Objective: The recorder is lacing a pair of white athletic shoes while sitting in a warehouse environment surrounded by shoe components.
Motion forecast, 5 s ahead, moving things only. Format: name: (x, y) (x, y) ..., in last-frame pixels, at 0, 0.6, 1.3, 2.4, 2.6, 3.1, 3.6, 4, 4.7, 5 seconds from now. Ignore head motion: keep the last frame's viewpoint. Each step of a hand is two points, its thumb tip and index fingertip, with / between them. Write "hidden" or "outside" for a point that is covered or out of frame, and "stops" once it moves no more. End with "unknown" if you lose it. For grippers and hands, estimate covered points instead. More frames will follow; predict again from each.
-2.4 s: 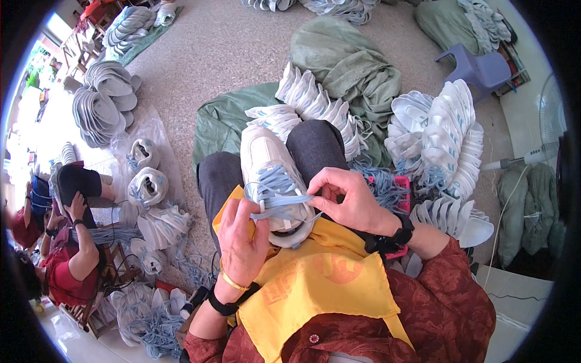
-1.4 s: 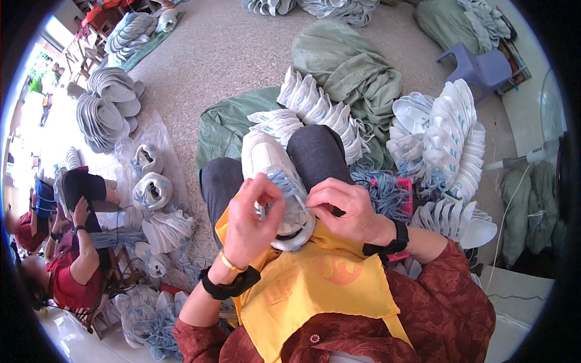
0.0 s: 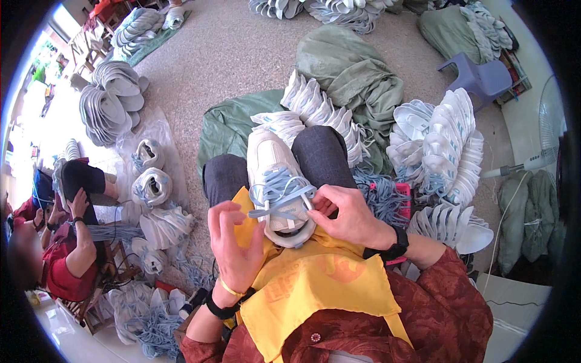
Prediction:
white shoe uppers with blue laces: (280, 188) (252, 188) (263, 190) (234, 97) (257, 84) (270, 67) (259, 111) (260, 118) stops
stack of white shoe uppers: hidden (298, 206) (296, 171) (277, 186) stops
left hand: (255, 221)/(243, 217) (264, 241)/(249, 230) (276, 243)/(261, 229) (239, 147)/(217, 129) (269, 129)/(253, 111) (253, 151)/(245, 140) (264, 159)/(255, 149) (267, 160)/(258, 150) (264, 157)/(259, 149) (256, 155)/(248, 151)
right hand: (311, 211)/(319, 205) (300, 189)/(302, 183) (301, 218)/(292, 208) (287, 108)/(272, 96) (281, 86)/(270, 84) (275, 85)/(277, 75) (269, 122)/(264, 120) (277, 127)/(269, 125) (278, 119)/(267, 103) (305, 104)/(295, 90)

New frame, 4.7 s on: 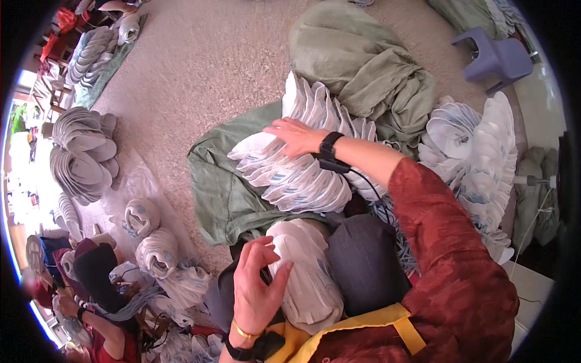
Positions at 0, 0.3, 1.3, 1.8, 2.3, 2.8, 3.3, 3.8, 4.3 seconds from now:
stack of white shoe uppers: (304, 274) (304, 274) (303, 268) (308, 285) (308, 294) stops
left hand: (286, 265)/(277, 258) (274, 260)/(262, 258) (299, 288)/(274, 269) (309, 306)/(285, 298) (307, 311)/(291, 306) (305, 310)/(290, 307) (294, 313)/(285, 310) (292, 319)/(281, 316) (291, 321)/(280, 317)
right hand: (284, 151)/(265, 131) (326, 151)/(306, 128) (325, 295)/(314, 244) (340, 301)/(327, 281) (333, 309)/(321, 288) (339, 307)/(331, 291) (385, 283)/(381, 274) (398, 247)/(399, 244) (398, 206)/(400, 204)

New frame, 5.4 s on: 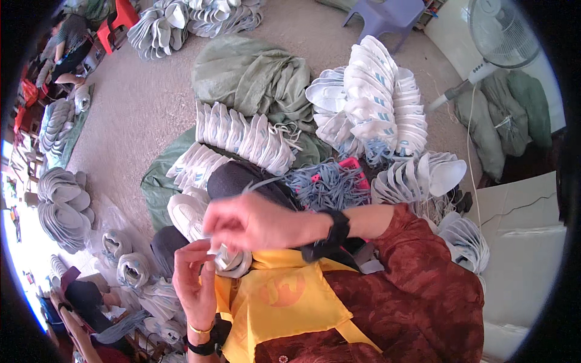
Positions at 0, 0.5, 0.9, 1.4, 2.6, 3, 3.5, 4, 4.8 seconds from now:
light blue shoelace: (254, 186) (241, 204) (239, 208) (228, 169) (164, 97) (254, 177) (231, 247) (240, 227) (251, 211)
left hand: (211, 260)/(206, 257) (204, 258)/(205, 262) (191, 271)/(187, 273) (167, 287)/(167, 287) (174, 282)/(174, 285) (190, 271)/(193, 275) (229, 261)/(227, 260) (239, 259)/(234, 260) (218, 248)/(203, 245)
right hand: (215, 239)/(211, 231) (215, 267)/(202, 255) (214, 242)/(202, 228) (271, 102)/(258, 101) unknown

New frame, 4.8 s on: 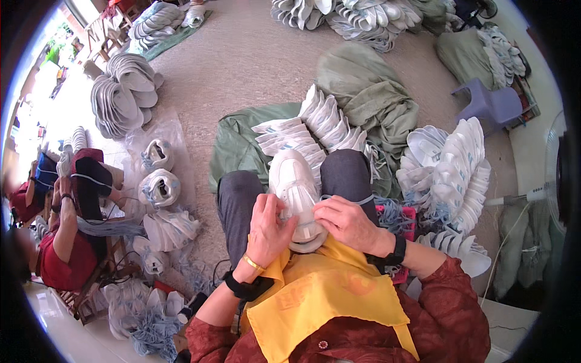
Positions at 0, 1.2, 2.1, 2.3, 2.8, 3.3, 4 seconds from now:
light blue shoelace: (350, 202) (304, 190) (300, 190) (292, 190) (296, 190) (284, 195) (286, 193)
left hand: (292, 217)/(282, 207) (289, 198)/(276, 183) (286, 198)/(276, 182) (287, 198)/(282, 187) (276, 192)/(274, 189) (225, 222)/(222, 220) (225, 217)/(223, 216)
right hand: (321, 221)/(319, 217) (307, 191)/(310, 189) (307, 189)/(308, 188) (302, 186)/(303, 184) (308, 189)/(307, 180) (318, 197)/(312, 187) (330, 196)/(330, 192)

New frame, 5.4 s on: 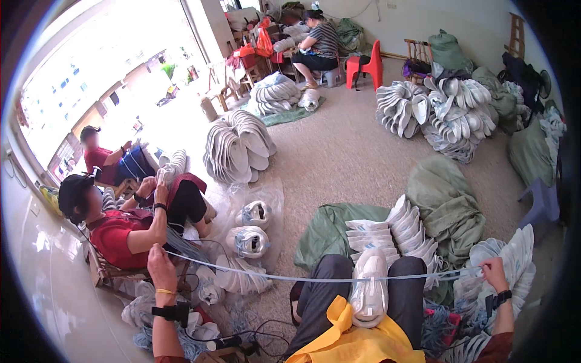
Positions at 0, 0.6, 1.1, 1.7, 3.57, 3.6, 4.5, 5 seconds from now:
left hand: (164, 251)/(162, 251) (109, 251)/(106, 248) (128, 249)/(126, 244) (171, 218)/(168, 218) (349, 285)/(346, 284) (349, 285)/(346, 284) (355, 276)/(352, 274) (358, 274)/(354, 272)
right hand: (485, 266)/(480, 267) (522, 246)/(522, 242) (535, 247)/(535, 243) (539, 254)/(541, 250) (383, 272)/(380, 267) stops

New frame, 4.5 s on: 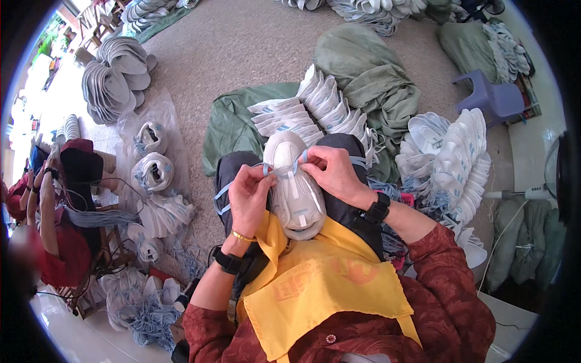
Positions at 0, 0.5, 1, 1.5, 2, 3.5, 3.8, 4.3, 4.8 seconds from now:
left hand: (271, 176)/(266, 176) (274, 172)/(268, 172) (275, 171)/(270, 169) (273, 172)/(268, 166) (274, 171)/(265, 170) (293, 182)/(273, 170) (296, 176)/(275, 167) (295, 183)/(279, 172) (301, 179)/(282, 170)

